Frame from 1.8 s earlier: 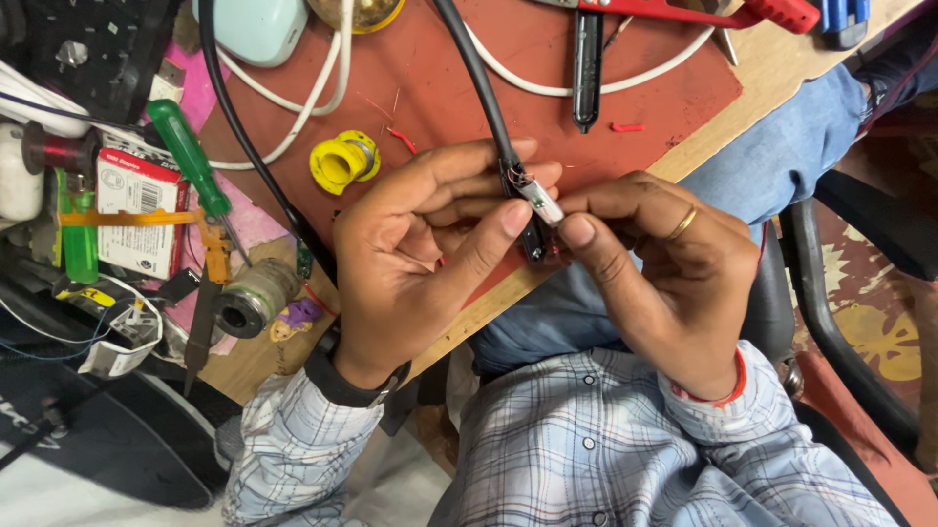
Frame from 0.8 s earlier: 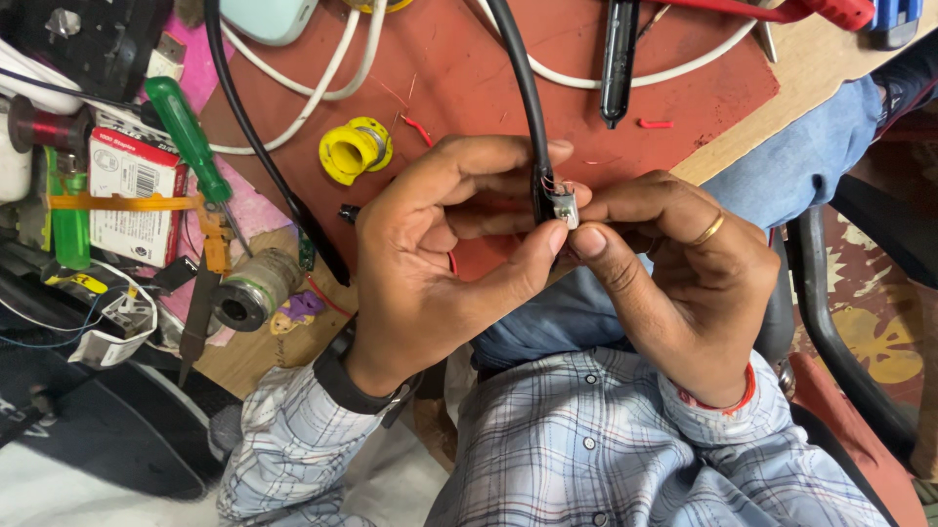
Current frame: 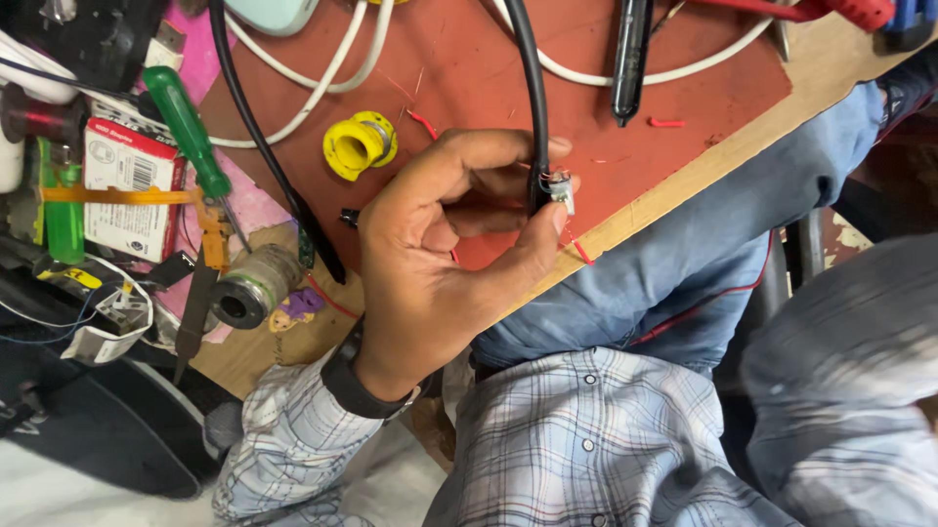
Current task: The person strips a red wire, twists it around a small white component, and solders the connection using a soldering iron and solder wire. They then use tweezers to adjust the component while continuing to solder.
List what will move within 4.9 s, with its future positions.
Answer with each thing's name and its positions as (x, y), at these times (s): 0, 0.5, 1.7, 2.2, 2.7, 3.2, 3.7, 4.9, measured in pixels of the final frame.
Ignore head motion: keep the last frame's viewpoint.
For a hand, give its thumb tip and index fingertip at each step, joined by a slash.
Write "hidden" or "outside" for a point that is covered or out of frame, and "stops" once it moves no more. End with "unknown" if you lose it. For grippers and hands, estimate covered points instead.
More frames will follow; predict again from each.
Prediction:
small white component: (561, 192) (570, 177) (549, 173) (551, 147) (552, 138) (554, 138) stops
black neckband cable: (533, 81) (540, 27) (509, 6) outside outside (526, 5) stops
orange-handled soldering iron: hidden hidden outside outside (895, 260) (884, 261) (901, 264) outside
short red wire: (579, 250) (583, 248) (567, 246) (578, 223) (577, 209) (579, 211) (577, 212) (585, 209)
left hand: (556, 219)/(537, 171) (567, 203)/(559, 144) (549, 199)/(537, 136) (556, 178)/(532, 125) (559, 170)/(532, 120) stops

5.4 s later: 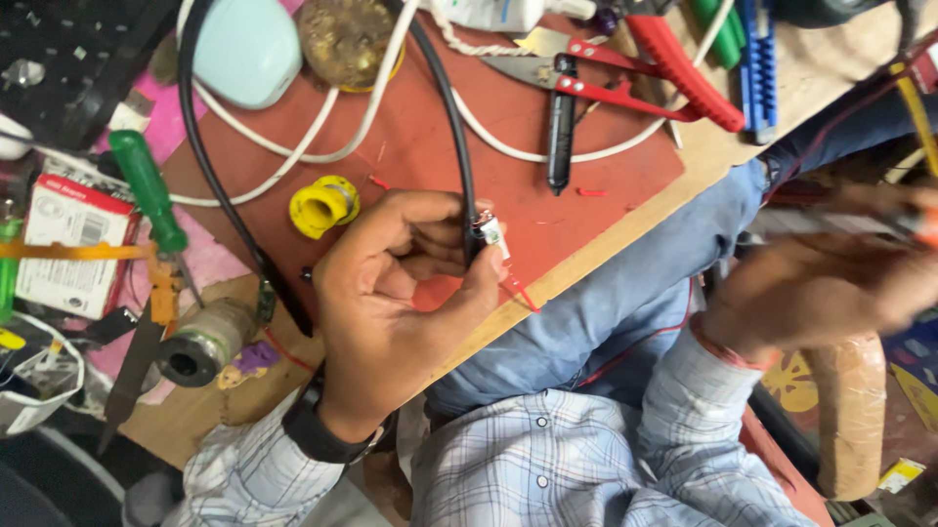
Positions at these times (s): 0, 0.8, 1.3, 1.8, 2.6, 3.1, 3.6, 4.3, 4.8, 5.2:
small white component: (494, 236) (500, 224) (510, 228) (510, 230) (507, 221) (508, 220) (507, 220) (508, 219) (508, 218) (521, 217)
black neckband cable: (456, 124) (464, 118) (470, 118) (476, 122) (475, 118) (477, 119) (477, 120) (480, 120) (485, 120) (496, 123)
orange-handled soldering iron: (894, 224) (766, 306) (793, 298) (790, 316) (772, 317) (768, 316) (768, 320) (767, 318) (802, 315) (790, 302)
short red wire: (520, 296) (524, 279) (530, 279) (529, 274) (526, 272) (526, 271) (527, 271) (528, 270) (527, 272) (536, 266)
left hand: (497, 263)/(472, 214) (506, 253)/(477, 202) (507, 257)/(487, 199) (513, 259)/(488, 192) (516, 252)/(486, 192) (519, 248)/(487, 193) (516, 246)/(487, 199) (517, 247)/(486, 204) (512, 244)/(488, 201) (518, 237)/(494, 193)
right hand: outside/(908, 228) (857, 363)/(799, 317) (840, 347)/(877, 310) (879, 377)/(796, 327) (848, 382)/(788, 332) (854, 380)/(795, 328) (863, 379)/(799, 325) (853, 375)/(791, 328) (869, 361)/(804, 315) (850, 349)/(796, 304)

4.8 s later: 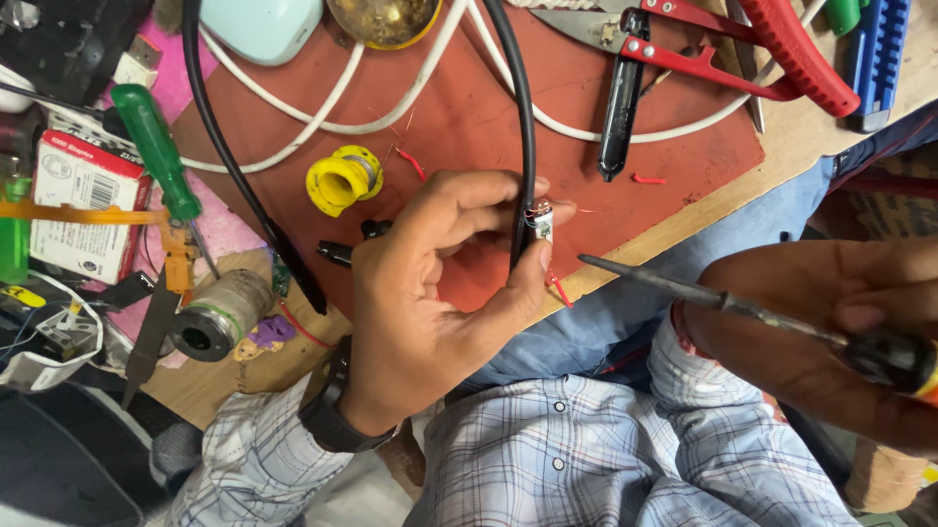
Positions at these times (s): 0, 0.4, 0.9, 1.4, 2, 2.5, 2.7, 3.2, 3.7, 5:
orange-handled soldering iron: (876, 356) (863, 338) (842, 343) (831, 341) (831, 344) (830, 340) (830, 339) (838, 341) (855, 331) (831, 346)
short red wire: (560, 290) (570, 283) (566, 273) stops
left hand: (545, 256)/(520, 205) (551, 247)/(528, 195) (547, 241)/(518, 194) (548, 242)/(518, 200) (548, 245)/(514, 199) (549, 246)/(516, 200) (549, 247)/(515, 190) (546, 250)/(516, 202) (544, 245)/(517, 183) (551, 248)/(517, 184)
right hand: outside/(878, 355) (934, 404)/(870, 341) (915, 413)/(848, 336) (931, 409)/(855, 342) (911, 404)/(848, 349) (906, 397)/(865, 326) (899, 399)/(869, 328) (923, 403)/(854, 345) (925, 400)/(851, 323) (922, 418)/(843, 350)

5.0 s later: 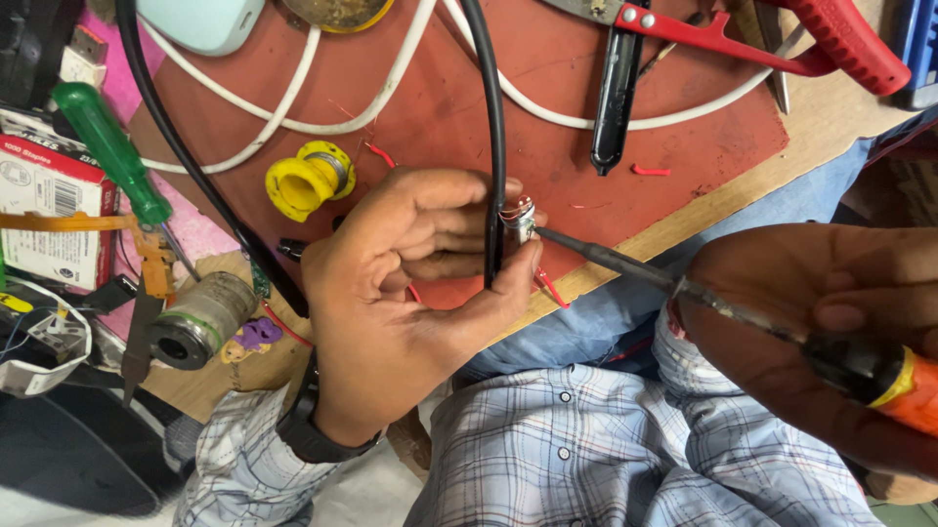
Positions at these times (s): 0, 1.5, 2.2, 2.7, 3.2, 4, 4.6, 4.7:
orange-handled soldering iron: (850, 365) (878, 355) (841, 344) (839, 340) (839, 341) (855, 342) (845, 329) (841, 327)
right hand: outside/(864, 371) outside/(865, 355) (934, 415)/(877, 343) (924, 407)/(908, 343) (922, 404)/(919, 342) outside/(898, 332) outside/(891, 327) outside/(917, 332)

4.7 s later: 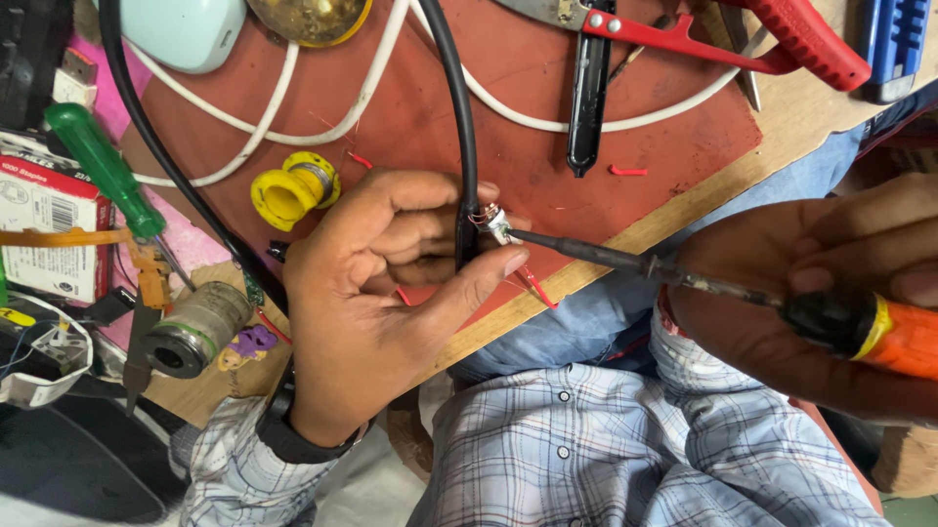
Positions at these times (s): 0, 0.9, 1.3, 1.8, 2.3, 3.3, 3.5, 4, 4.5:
small white component: (498, 227) (499, 237) (503, 251) (505, 260) (496, 255) (496, 255) (495, 255) (490, 279) (485, 277)
black neckband cable: (463, 114) (459, 111) (459, 113) (455, 123) (451, 114) (448, 121) (447, 119) (452, 133) (454, 123)
orange-handled soldering iron: (824, 318) outside (789, 284) (738, 270) (805, 293) (821, 296) (756, 361) (808, 268) (810, 311)
short red wire: (535, 288) (532, 295) (528, 304) (530, 286) (545, 289) (546, 296) (505, 326) (532, 304) (534, 330)
left hand: (505, 259)/(468, 200) (499, 267)/(473, 193) (495, 268)/(468, 193) (489, 291)/(468, 204) (492, 287)/(460, 204) (497, 284)/(459, 209) (497, 290)/(460, 211) (496, 313)/(473, 206) (522, 329)/(478, 199)
right hand: (920, 374)/(897, 320) outside/(903, 255) (572, 340)/(642, 271) (539, 312)/(630, 345) (559, 312)/(664, 327) (590, 292)/(661, 343) (515, 322)/(547, 381) (671, 342)/(632, 302) (607, 328)/(596, 291)

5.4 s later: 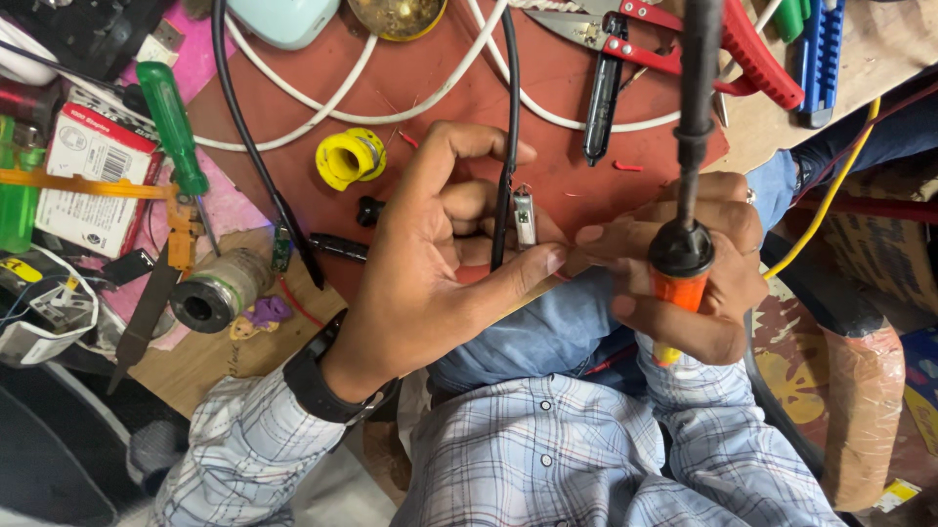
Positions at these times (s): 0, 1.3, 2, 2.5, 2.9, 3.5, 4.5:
small white component: (523, 218) (525, 191) (519, 195) (525, 190) stops
black neckband cable: (514, 94) (512, 61) (503, 61) (506, 70) (505, 73) stops
orange-handled soldering iron: (682, 246) (743, 156) (888, 210) (794, 322) (772, 311) stops
short red wire: (564, 269) (552, 259) (544, 264) (558, 251) stops
left hand: (556, 261)/(523, 158) (540, 232)/(509, 148) (533, 231)/(497, 142) (536, 218)/(499, 138) (532, 219)/(507, 147) stops
right hand: (610, 291)/(646, 304) (813, 206)/(839, 100) outside outside/(851, 327) (922, 426)/(831, 315) (916, 427)/(830, 303) (899, 405)/(825, 314)

